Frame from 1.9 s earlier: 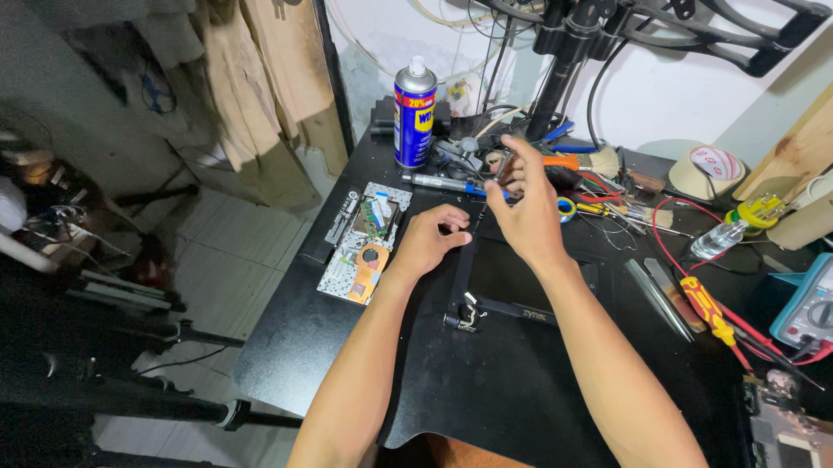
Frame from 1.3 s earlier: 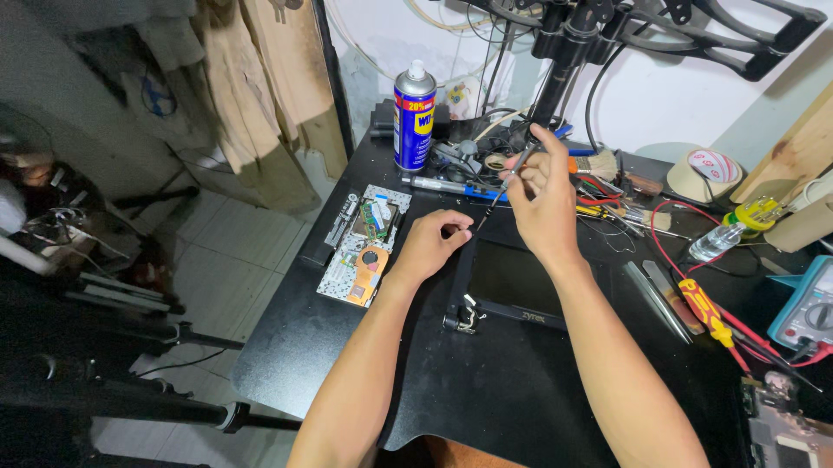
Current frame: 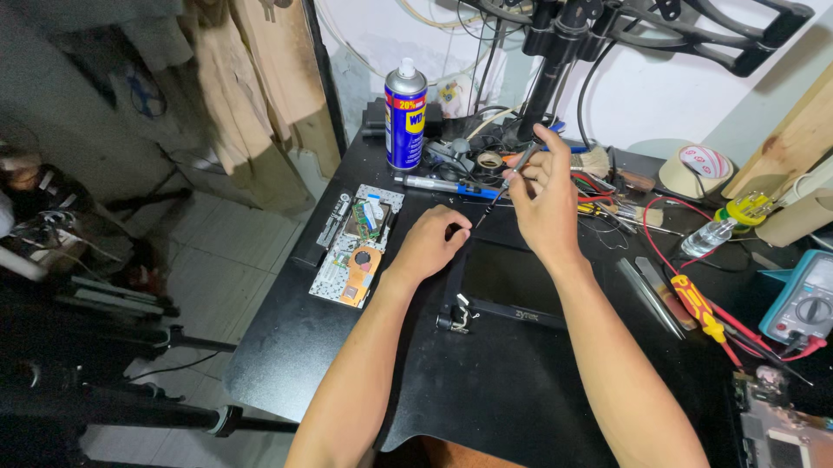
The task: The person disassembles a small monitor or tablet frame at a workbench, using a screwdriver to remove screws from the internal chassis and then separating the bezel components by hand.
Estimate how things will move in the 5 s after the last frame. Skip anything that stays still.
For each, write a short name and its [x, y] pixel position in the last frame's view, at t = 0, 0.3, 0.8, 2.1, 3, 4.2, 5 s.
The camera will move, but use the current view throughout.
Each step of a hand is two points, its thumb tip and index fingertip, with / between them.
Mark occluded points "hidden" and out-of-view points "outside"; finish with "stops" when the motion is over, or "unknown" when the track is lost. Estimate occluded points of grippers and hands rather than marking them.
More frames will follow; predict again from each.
silver precision screwdriver: [508, 181] [516, 177] [538, 172] [488, 240] [474, 266] [450, 269] [453, 270]
left hand: [464, 231]/[464, 227] [464, 231]/[460, 230] [452, 200]/[448, 198] [457, 254]/[465, 234] [457, 256]/[461, 235] stops
right hand: [512, 175]/[538, 128] [520, 171]/[551, 124] [545, 166]/[582, 120] [482, 237]/[512, 185] [466, 267]/[494, 221] [432, 275]/[446, 232] [440, 268]/[453, 227]

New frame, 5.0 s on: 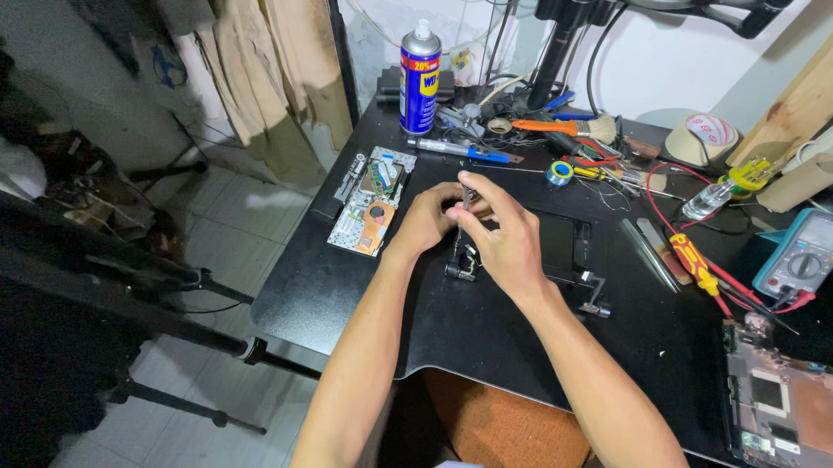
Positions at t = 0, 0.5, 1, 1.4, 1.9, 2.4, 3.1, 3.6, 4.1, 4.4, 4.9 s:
silver precision screwdriver: [465, 214] [466, 211] [473, 210] [474, 214] [471, 216] [479, 211] [480, 212] [481, 212] [478, 215] [499, 210] [555, 191]
left hand: [463, 214]/[467, 198] [466, 213]/[469, 193] [466, 214]/[468, 193] [468, 215]/[470, 194] [465, 215]/[471, 191] [468, 214]/[470, 192] [466, 215]/[471, 193] [468, 215]/[470, 192] [467, 215]/[471, 195] [468, 215]/[470, 194] [478, 201]/[484, 194]
right hand: [452, 214]/[466, 173] [459, 213]/[472, 167] [469, 219]/[485, 170] [461, 224]/[485, 177] [459, 224]/[481, 180] [471, 218]/[494, 170] [471, 220]/[496, 175] [474, 224]/[499, 177] [465, 226]/[495, 177] [491, 213]/[537, 165] [569, 183]/[635, 162]

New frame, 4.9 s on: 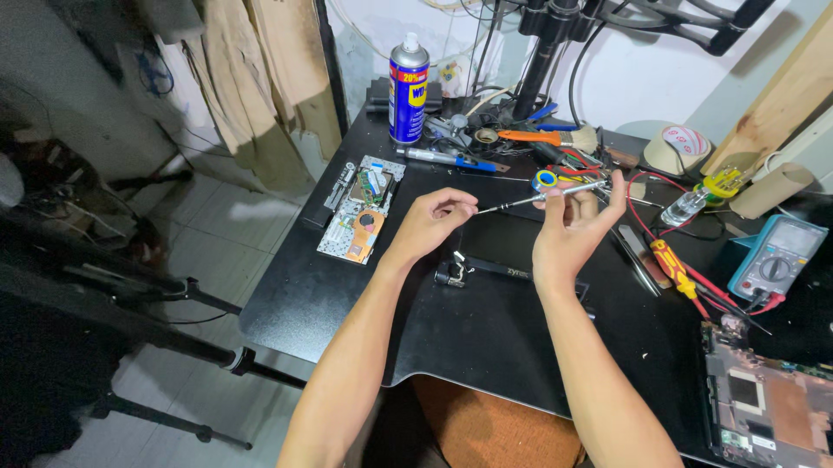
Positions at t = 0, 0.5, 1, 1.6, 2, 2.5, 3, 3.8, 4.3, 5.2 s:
black Zyrex screen assembly: [512, 242] [512, 242] [512, 242] [512, 242] [518, 248] [522, 245] [521, 246] [523, 232] [513, 219] [508, 196]
silver precision screwdriver: [541, 198] [576, 186] [596, 129] [653, 161] [658, 236] [670, 247] hidden hidden [750, 276] [750, 276]
left hand: [467, 208]/[474, 200] [459, 204]/[456, 191] [453, 173]/[460, 161] [463, 193]/[457, 182] [465, 204]/[458, 196] [467, 218]/[454, 201] [465, 218]/[452, 202] [470, 203]/[456, 184] [446, 186]/[448, 178] [446, 179]/[455, 184]
right hand: [555, 190]/[617, 170] [556, 192]/[617, 174] [555, 195]/[615, 177] [612, 177]/[653, 160] [615, 231]/[626, 216] [610, 253]/[609, 230] [600, 244]/[602, 231] [595, 231]/[602, 222] [637, 244]/[631, 227] [622, 240]/[632, 219]

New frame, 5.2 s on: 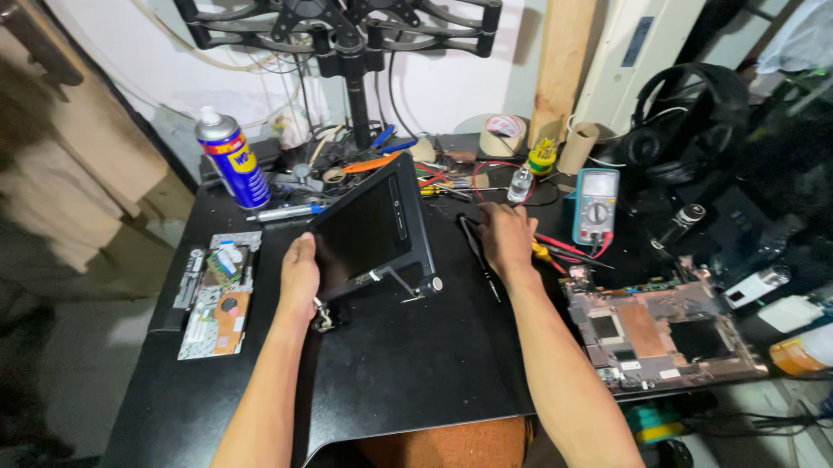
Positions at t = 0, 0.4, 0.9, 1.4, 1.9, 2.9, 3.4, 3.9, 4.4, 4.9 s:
black Zyrex screen assembly: [364, 231] [336, 224] [324, 222] [319, 215] [306, 213] [325, 224] stops
flat metal pry tool: hidden [448, 217] [441, 253] [438, 244] [400, 219] [422, 237] [426, 237] [427, 238] [421, 241] [421, 246]
left hand: [307, 234]/[321, 235] [285, 233]/[309, 232] [253, 233]/[272, 232] [245, 235]/[265, 230] [231, 239]/[245, 233] [235, 228]/[260, 229] stops
right hand: [482, 230]/[481, 209] [453, 220]/[447, 214] [438, 241]/[424, 237] [430, 227]/[423, 232] [405, 217]/[405, 224] [422, 235]/[430, 238] [429, 236]/[434, 241] [428, 234]/[439, 248] [422, 237]/[429, 247] [421, 242]/[435, 257]

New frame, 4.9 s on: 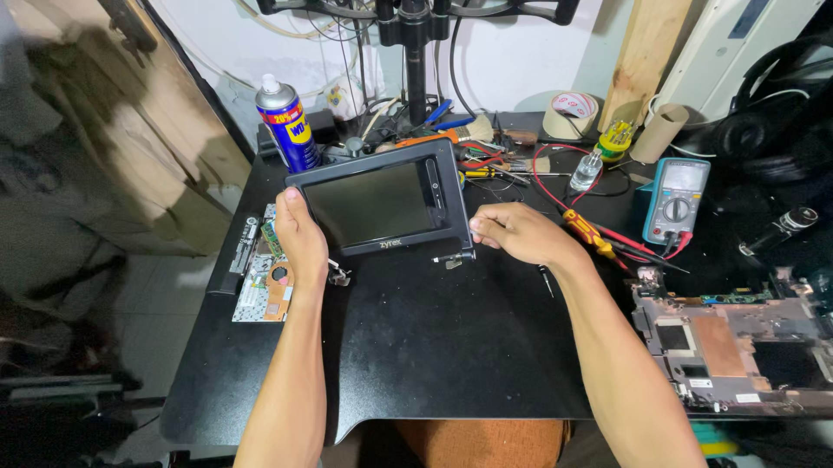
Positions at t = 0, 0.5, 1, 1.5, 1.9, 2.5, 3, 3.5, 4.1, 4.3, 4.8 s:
black Zyrex screen assembly: [375, 203] [387, 209] [392, 216] [391, 217] [396, 225] [397, 226] [405, 229] [418, 230] [414, 179] [398, 181] [377, 177]
flat metal pry tool: [474, 227] [478, 218] [481, 212] [480, 210] [484, 203] [487, 201] [502, 185] [502, 192] [486, 193] [481, 193] [467, 194]
left hand: [290, 191]/[308, 198] [304, 189]/[320, 204] [313, 191]/[324, 202] [312, 191]/[323, 205] [318, 191]/[328, 202] [319, 190]/[329, 196] [327, 190]/[337, 203] [342, 193]/[348, 209] [378, 205]/[363, 166] [361, 200]/[353, 171] [337, 192]/[339, 165]
right hand: [472, 223]/[485, 240] [483, 216]/[490, 231] [485, 209]/[490, 222] [480, 207]/[482, 224] [485, 201]/[489, 218] [486, 200]/[490, 219] [483, 196]/[489, 181] [472, 207]/[477, 189] [480, 181]/[489, 169] [499, 174]/[475, 171] [470, 200]/[467, 199]

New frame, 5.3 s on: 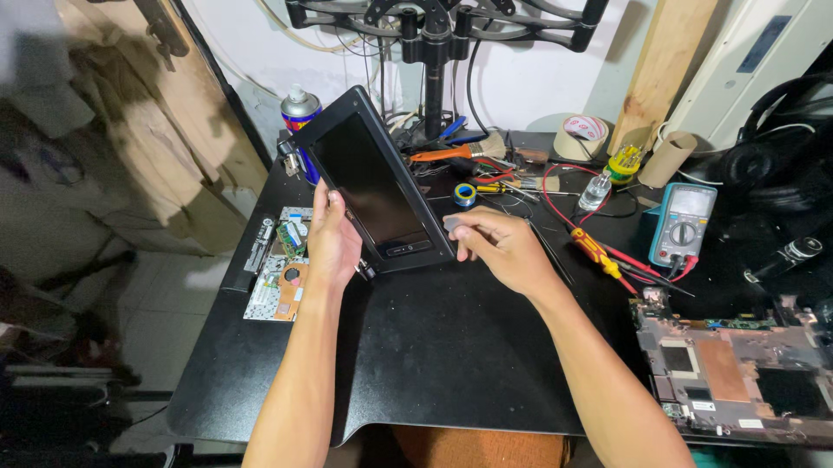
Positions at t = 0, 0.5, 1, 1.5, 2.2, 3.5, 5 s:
black Zyrex screen assembly: [372, 186] [378, 192] [394, 204] [401, 205] [407, 209] [420, 228] [419, 236]
flat metal pry tool: [453, 224] [449, 230] [450, 237] [453, 236] [457, 239] [477, 217] [479, 215]
left hand: [336, 192]/[336, 166] [337, 189]/[347, 172] [355, 198]/[362, 181] [367, 202]/[364, 183] [369, 202]/[373, 185] [382, 210]/[391, 192] [384, 215]/[394, 201]
right hand: [460, 232]/[448, 224] [457, 236]/[454, 232] [453, 236]/[452, 237] [454, 236]/[455, 236] [456, 236]/[455, 244] [481, 215]/[477, 223] [480, 211]/[476, 224]

